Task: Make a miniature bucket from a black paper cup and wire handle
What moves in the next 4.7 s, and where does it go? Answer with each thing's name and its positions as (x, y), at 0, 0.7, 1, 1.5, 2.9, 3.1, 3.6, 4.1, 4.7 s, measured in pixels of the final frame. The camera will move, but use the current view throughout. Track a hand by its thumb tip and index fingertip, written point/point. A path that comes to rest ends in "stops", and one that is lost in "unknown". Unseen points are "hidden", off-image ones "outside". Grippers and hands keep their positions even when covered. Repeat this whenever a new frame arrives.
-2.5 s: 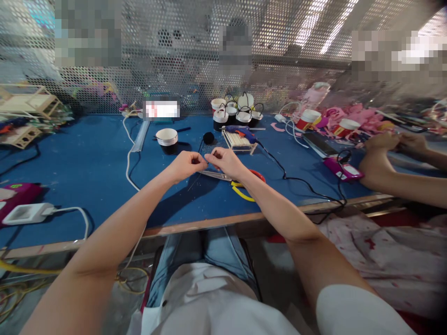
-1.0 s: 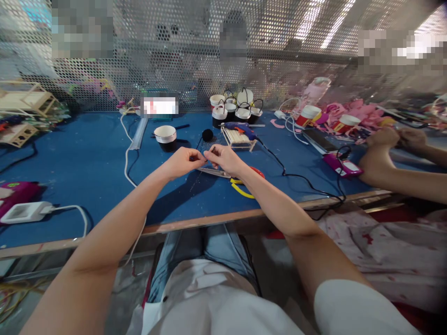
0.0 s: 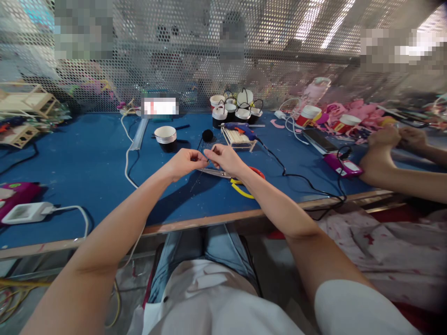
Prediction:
left hand: (210, 165)/(205, 165) (210, 165)/(204, 165) (208, 154)/(202, 156) (207, 152)/(200, 153) (207, 162)/(203, 164) stops
right hand: (203, 151)/(212, 158) (204, 151)/(211, 159) (202, 154)/(204, 158) (199, 160)/(204, 163) (203, 151)/(210, 157) (203, 151)/(208, 156) (203, 150)/(212, 157) stops

